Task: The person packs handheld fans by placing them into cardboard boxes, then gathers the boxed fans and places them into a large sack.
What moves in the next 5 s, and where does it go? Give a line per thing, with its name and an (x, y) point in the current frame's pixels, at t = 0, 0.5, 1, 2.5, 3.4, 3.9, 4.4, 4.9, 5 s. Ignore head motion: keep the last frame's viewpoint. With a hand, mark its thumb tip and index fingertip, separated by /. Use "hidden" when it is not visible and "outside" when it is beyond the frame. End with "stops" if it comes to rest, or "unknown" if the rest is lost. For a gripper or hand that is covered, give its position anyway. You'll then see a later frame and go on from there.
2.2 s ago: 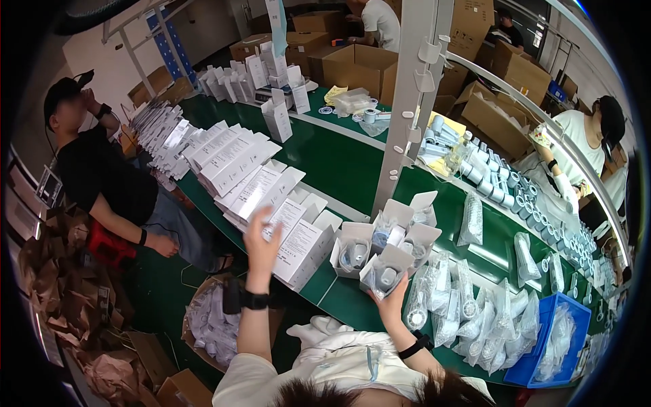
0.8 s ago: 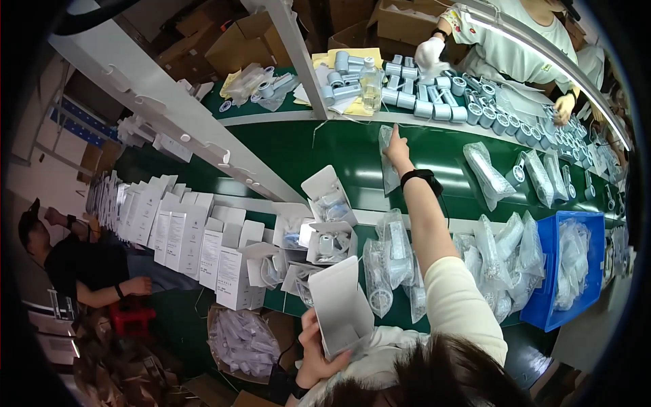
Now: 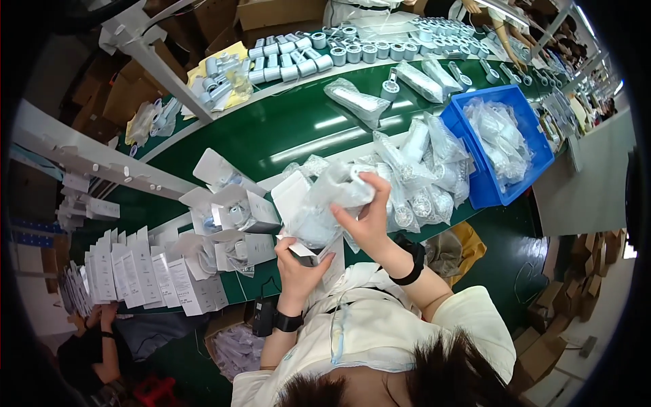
white cardboard fan box: (305, 219) (301, 236) (308, 233) (336, 206) (335, 200) (327, 203) (322, 207) (317, 202) (319, 199)
bubble-wrapped fan: (328, 203) (304, 239) (316, 240) (327, 212) (322, 208) (324, 208) (321, 205) (320, 199) (320, 197)
bubble-wrapped fan: (356, 102) (356, 102) (332, 114) (388, 161) stops
small clear accessory bag: hidden hidden hidden hidden hidden hidden (406, 182) (349, 211) (324, 224)
left hand: (330, 258)/(293, 239) (324, 263)/(284, 249) (327, 271)/(304, 248) (336, 236)/(305, 219) (331, 232)/(299, 216) (333, 231)/(306, 222) (316, 224)/(310, 219) (308, 213)/(301, 214) (309, 211)/(302, 213)
right hand: (345, 199)/(368, 164) (347, 151)/(345, 133) (335, 124)/(333, 114) (444, 204)/(447, 199) (444, 190)/(450, 177) (445, 177)/(446, 172) (427, 183)/(427, 170) (368, 197)/(361, 183) (347, 211)/(336, 205)

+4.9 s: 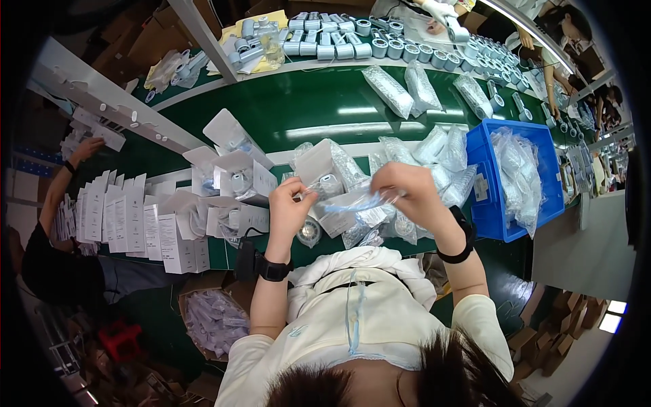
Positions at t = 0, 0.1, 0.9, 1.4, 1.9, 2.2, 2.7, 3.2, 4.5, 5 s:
white cardboard fan box: (325, 188) (328, 186) (313, 182) (317, 195) (206, 54) (180, 73) (191, 67) stops
white cardboard fan box: hidden hidden hidden hidden hidden hidden hidden (167, 235) (344, 205) (334, 189)
bubble-wrapped fan: (329, 185) (330, 183) (323, 188) (329, 194) (213, 57) hidden hidden hidden hidden hidden
bubble-wrapped fan: (388, 92) (388, 92) (388, 92) (388, 92) (388, 92) (388, 92) (388, 92) (348, 102) (418, 198) (346, 166)
small clear accessory bag: (356, 207) (328, 213) (317, 207) (332, 218) (202, 66) hidden hidden hidden hidden hidden
left hand: (313, 197)/(306, 196) (315, 195)/(307, 195) (312, 196)/(307, 197) (301, 206)/(296, 204) (291, 289)/(294, 279) (269, 263)/(274, 261) (295, 292)/(295, 284) (196, 267)/(184, 263) (347, 230)/(331, 193) (352, 212)/(319, 192)
right hand: (379, 197)/(376, 182) (354, 206)/(345, 197) (336, 226)/(323, 214) (342, 227)/(334, 167) (217, 77)/(216, 41) (187, 92)/(194, 62) (265, 103)/(263, 92) (339, 97)/(343, 73) (425, 183)/(428, 160) (368, 165)/(381, 144)

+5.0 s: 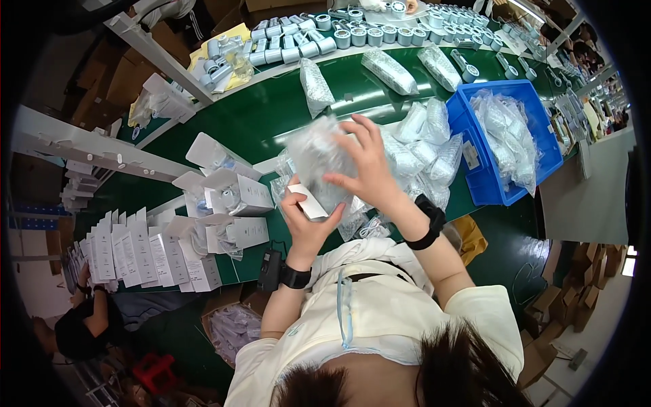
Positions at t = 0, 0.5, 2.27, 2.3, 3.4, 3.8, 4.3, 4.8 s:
white cardboard fan box: (313, 188) (290, 188) (196, 111) (197, 111) (176, 115) stops
white cardboard fan box: hidden hidden (128, 258) (128, 258) (251, 226) (279, 212) (301, 236) (269, 213)
bubble-wrapped fan: (320, 163) (295, 186) (197, 111) (198, 111) hidden hidden hidden hidden
bubble-wrapped fan: (315, 88) (315, 88) (315, 88) (315, 88) (315, 88) (315, 88) (315, 88) (281, 112)
small clear accessory bag: hidden (343, 198) hidden hidden (344, 199) (349, 183) (352, 212) (352, 212)
left hand: (338, 206)/(301, 193) (297, 207)/(277, 188) (138, 272)/(121, 271) (143, 272)/(127, 270) (281, 250)/(238, 231) (300, 235)/(269, 221) (326, 263)/(298, 249) (301, 239)/(261, 233)
right hand: (339, 158)/(346, 135) (377, 236)/(369, 229) (211, 124)/(214, 91) (212, 124)/(215, 91) (341, 196)/(335, 175) (347, 203)/(341, 187) (253, 111)/(264, 87) (258, 96)/(260, 89)

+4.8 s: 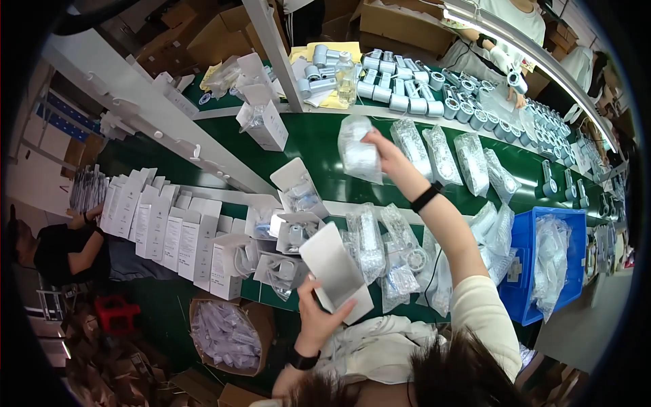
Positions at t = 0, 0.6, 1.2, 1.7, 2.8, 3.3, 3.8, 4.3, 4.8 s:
white cardboard fan box: (336, 271) (383, 277) (366, 260) (362, 259) (364, 258) (378, 264) (297, 108) (286, 125) (286, 125)
bubble-wrapped fan: (359, 149) (413, 253) (372, 262) (364, 263) hidden (383, 263) (293, 109) hidden hidden
bubble-wrapped fan: (411, 148) (411, 148) (411, 148) (411, 148) (411, 148) (411, 148) (411, 148) (328, 132) (339, 171)
bubble-wrapped fan: (441, 155) (441, 155) (441, 155) (441, 155) (441, 155) (441, 155) (441, 155) (441, 155) (382, 140)
bubble-wrapped fan: (471, 163) (471, 163) (471, 163) (471, 163) (471, 163) (471, 163) (471, 163) (471, 163) (428, 137)
bubble-wrapped fan: (500, 175) (500, 175) (500, 175) (500, 175) (500, 175) (500, 175) (500, 175) (450, 151) (463, 154)
small clear accessory bag: (399, 280) (399, 280) (400, 266) (353, 268) (354, 257) (379, 276) hidden hidden hidden
left hand: (353, 304)/(319, 285) (394, 276)/(364, 260) (363, 267)/(354, 253) (343, 256)/(341, 253) (356, 254)/(352, 251) (361, 258)/(356, 254) (363, 257)/(353, 245) (352, 123)/(331, 118) (353, 154)/(348, 151)
right hand: (361, 138)/(362, 127) (396, 255)/(421, 222) (407, 277)/(407, 265) (368, 277)/(368, 273) (368, 277)/(371, 271) (384, 273)/(394, 228) (281, 128)/(307, 97) (430, 156)/(436, 145) (395, 147)/(400, 153)

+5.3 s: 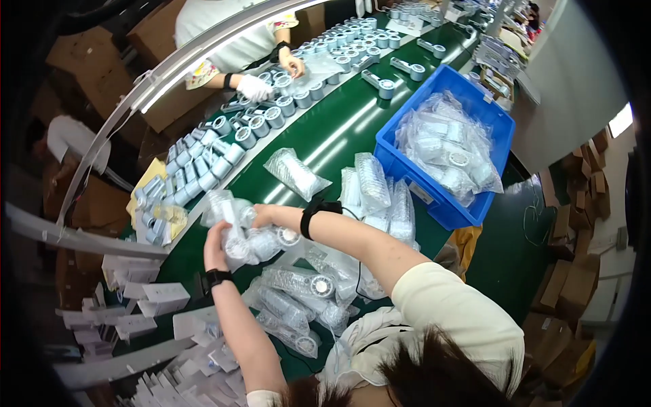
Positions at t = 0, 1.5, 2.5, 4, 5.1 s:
bubble-wrapped fan: (228, 224) (273, 246) hidden hidden hidden
bubble-wrapped fan: (256, 234) (230, 179) (370, 200) (417, 140) (417, 140)
bubble-wrapped fan: (282, 234) (260, 200) (394, 211) hidden hidden
bubble-wrapped fan: (296, 173) (296, 173) (296, 173) (259, 203) (275, 324)
bubble-wrapped fan: hidden (323, 136) hidden (312, 164) (340, 248)
left hand: (229, 224)/(230, 222) (260, 235)/(265, 233) (355, 193)/(364, 180) (261, 203)/(253, 199) (294, 321)/(266, 319)
right hand: (253, 230)/(257, 216) (241, 188)/(249, 180) (397, 235)/(385, 194) (312, 163)/(306, 150) (364, 277)/(356, 259)

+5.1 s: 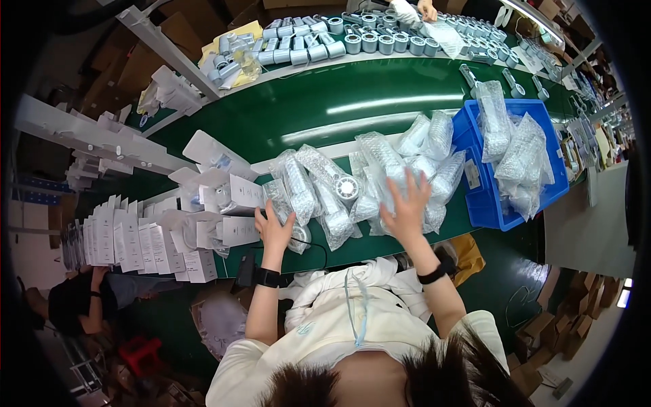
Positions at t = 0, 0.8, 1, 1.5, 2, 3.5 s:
pile of bubble-wrapped fans: (366, 183) (389, 174) (395, 176) stops
grey-green woven sack: (430, 270) (430, 270) (430, 270) (418, 271) (417, 267) (443, 284)
left hand: (292, 214)/(268, 198) (333, 176)/(316, 155) (313, 228)/(310, 213) (359, 286)/(365, 280) (352, 294)/(355, 289) (424, 259)/(422, 255)
right hand: (386, 202)/(392, 179) (360, 191)/(361, 172) (363, 251)/(365, 240) (395, 296)/(405, 289) (402, 259)/(409, 253) (435, 302)/(445, 298)

